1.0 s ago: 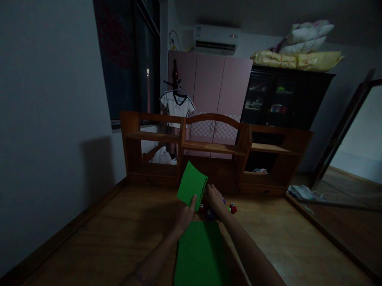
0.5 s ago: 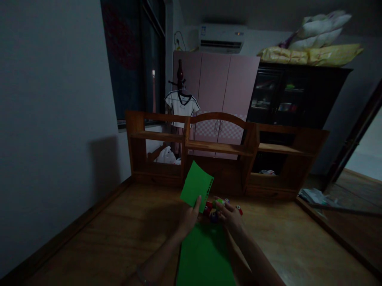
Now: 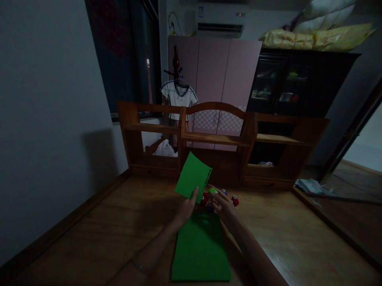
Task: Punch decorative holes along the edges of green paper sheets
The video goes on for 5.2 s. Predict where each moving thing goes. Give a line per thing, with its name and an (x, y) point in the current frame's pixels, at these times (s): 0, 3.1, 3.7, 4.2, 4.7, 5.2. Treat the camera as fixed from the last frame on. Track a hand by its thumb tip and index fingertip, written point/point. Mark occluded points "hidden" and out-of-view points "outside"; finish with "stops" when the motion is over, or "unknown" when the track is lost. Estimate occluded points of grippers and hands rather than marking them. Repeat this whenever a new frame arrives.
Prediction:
green craft punch: (213, 192) (205, 201) (206, 200) (206, 199) (206, 201) (205, 203)
right hand: (214, 195)/(213, 187) (204, 203)/(204, 202) (205, 202)/(206, 202) (205, 202)/(207, 201) (208, 199)/(207, 200) (208, 199)/(209, 202)

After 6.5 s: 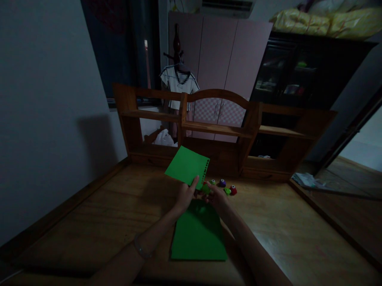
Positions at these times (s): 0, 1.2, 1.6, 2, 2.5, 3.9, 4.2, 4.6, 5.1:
green paper sheet with punched edge: (188, 167) (187, 175) (190, 181) (192, 180) (195, 181) stops
right hand: (208, 184)/(204, 187) (212, 181)/(208, 188) (212, 182)/(208, 188) (212, 183)/(207, 188) (208, 185)/(206, 188) (202, 192)/(202, 189) (203, 191)/(202, 188) stops

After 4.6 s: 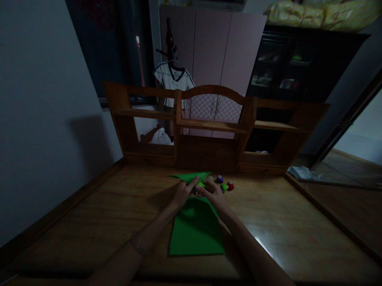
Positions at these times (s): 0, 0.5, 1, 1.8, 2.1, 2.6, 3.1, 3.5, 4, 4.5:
green paper sheet with punched edge: (191, 176) (191, 179) (191, 182) (191, 180) (189, 178) (190, 178) (198, 168) (199, 173) (197, 169) (192, 166)
green craft punch: (201, 185) (201, 187) (201, 190) (204, 188) (208, 183) (210, 180) (215, 176) (214, 178) (218, 177) (223, 176)
left hand: (199, 180)/(197, 189) (199, 181)/(199, 189) (201, 181)/(201, 190) (197, 176)/(194, 189) (195, 174)/(194, 184) (196, 175)/(195, 188) (202, 186)/(205, 191) (203, 185)/(204, 199) (200, 181)/(196, 201) (196, 179)/(195, 198)
right hand: (198, 188)/(199, 185) (201, 186)/(200, 190) (201, 185)/(202, 188) (203, 182)/(199, 186) (211, 177)/(205, 185) (214, 175)/(210, 176) (221, 174)/(214, 174) (218, 176)/(212, 176) (223, 173)/(219, 174) (229, 172)/(223, 175)

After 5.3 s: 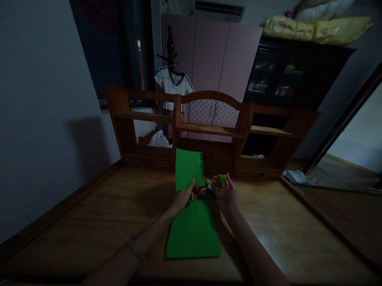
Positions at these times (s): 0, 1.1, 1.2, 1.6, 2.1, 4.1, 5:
green paper sheet with punched edge: (189, 168) (190, 168) (190, 168) (190, 168) (190, 167) (173, 163) (178, 162)
green craft punch: (222, 179) (222, 182) (222, 182) (226, 181) (227, 178) (208, 182) (225, 180)
left hand: (193, 181)/(193, 200) (193, 182)/(193, 200) (193, 182)/(193, 200) (192, 181)/(193, 201) (193, 181)/(193, 201) (176, 173)/(178, 186) (179, 173)/(185, 186)

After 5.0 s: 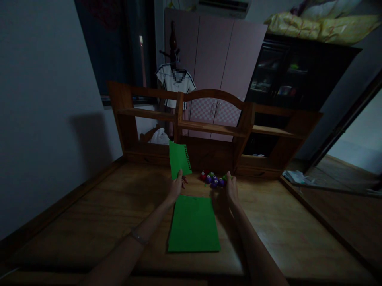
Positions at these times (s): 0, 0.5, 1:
green paper sheet with punched edge: (180, 160) (168, 159) (171, 159)
green craft punch: (226, 178) (187, 264) (189, 256)
right hand: (231, 174)/(227, 178) (185, 266)/(186, 253) (186, 262)/(189, 246)

